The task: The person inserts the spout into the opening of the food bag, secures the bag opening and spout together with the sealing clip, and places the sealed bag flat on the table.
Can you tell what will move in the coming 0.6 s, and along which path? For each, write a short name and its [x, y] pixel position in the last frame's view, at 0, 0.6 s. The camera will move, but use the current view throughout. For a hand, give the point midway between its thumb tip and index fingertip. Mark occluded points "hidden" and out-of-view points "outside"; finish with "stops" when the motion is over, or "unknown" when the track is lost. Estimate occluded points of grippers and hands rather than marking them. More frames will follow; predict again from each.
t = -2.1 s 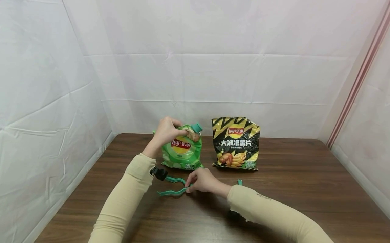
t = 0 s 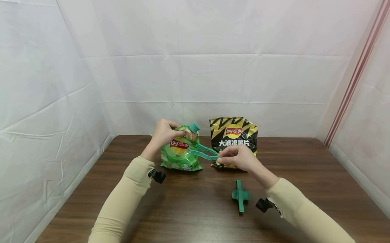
teal sealing clip: [204, 152] [206, 139]
right hand: [213, 157] [213, 146]

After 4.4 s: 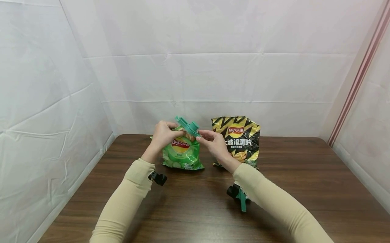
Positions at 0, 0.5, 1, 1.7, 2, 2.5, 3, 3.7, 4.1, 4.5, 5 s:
left hand: [181, 132] [179, 134] [180, 136] [181, 126] [178, 124] stops
right hand: [194, 134] [193, 134] [193, 137] [192, 137] [192, 137] [192, 137] [185, 133] stops

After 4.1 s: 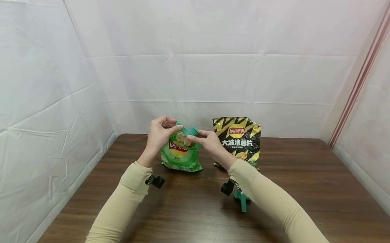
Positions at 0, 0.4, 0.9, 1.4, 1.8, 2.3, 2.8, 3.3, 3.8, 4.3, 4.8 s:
left hand: [177, 125] [177, 124] [178, 124] [179, 123] [180, 123] [175, 125] [162, 127] [161, 136] [158, 134] [157, 134] [157, 137]
right hand: [185, 134] [185, 134] [186, 134] [186, 133] [187, 132] [190, 134] [191, 145] [189, 150] [191, 147] stops

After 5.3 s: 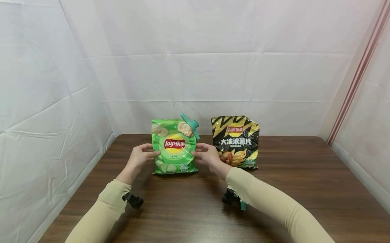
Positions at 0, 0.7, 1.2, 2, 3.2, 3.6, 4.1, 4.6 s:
teal sealing clip: [191, 126] [193, 128] [194, 130] [194, 136] [197, 138] stops
teal capped spout: [194, 124] [196, 127] [197, 129] [197, 136] [199, 139] stops
left hand: [157, 147] [157, 145] [158, 143] [159, 143] [156, 141] [164, 136] [184, 140] [200, 148]
right hand: [189, 147] [189, 147] [190, 147] [190, 148] [191, 149] [195, 148] [209, 148] [226, 154]

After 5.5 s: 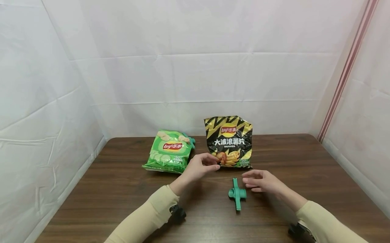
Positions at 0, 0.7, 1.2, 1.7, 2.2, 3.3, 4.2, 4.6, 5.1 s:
teal sealing clip: [236, 194] [236, 194] [238, 195] [239, 194] [236, 192] [235, 186] [232, 181] [231, 177] [228, 170]
teal capped spout: [240, 194] [241, 194] [241, 194] [242, 194] [241, 192] [237, 182] [233, 176] [233, 173] [231, 166]
right hand: [237, 174] [237, 186] [236, 189] [238, 189] [237, 185] [232, 175] [228, 170] [228, 167] [228, 160]

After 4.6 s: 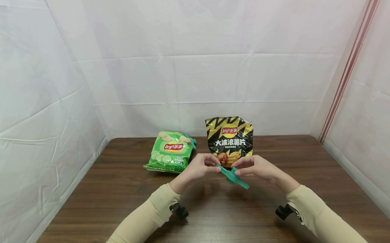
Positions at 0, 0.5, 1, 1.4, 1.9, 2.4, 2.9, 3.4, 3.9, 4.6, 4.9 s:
teal sealing clip: [232, 177] [230, 170] [230, 167] [231, 168] [231, 169] [230, 173] [228, 176] [228, 177] [229, 181] [230, 190] [231, 190]
teal capped spout: [234, 173] [232, 167] [233, 162] [234, 164] [234, 166] [233, 169] [230, 172] [230, 173] [229, 175] [233, 174] [237, 172]
left hand: [216, 165] [213, 160] [213, 158] [214, 160] [213, 160] [211, 165] [208, 168] [211, 170] [210, 175] [210, 185] [211, 187]
right hand: [229, 167] [229, 160] [228, 158] [228, 160] [227, 161] [227, 164] [224, 166] [224, 166] [223, 169] [229, 166] [232, 164]

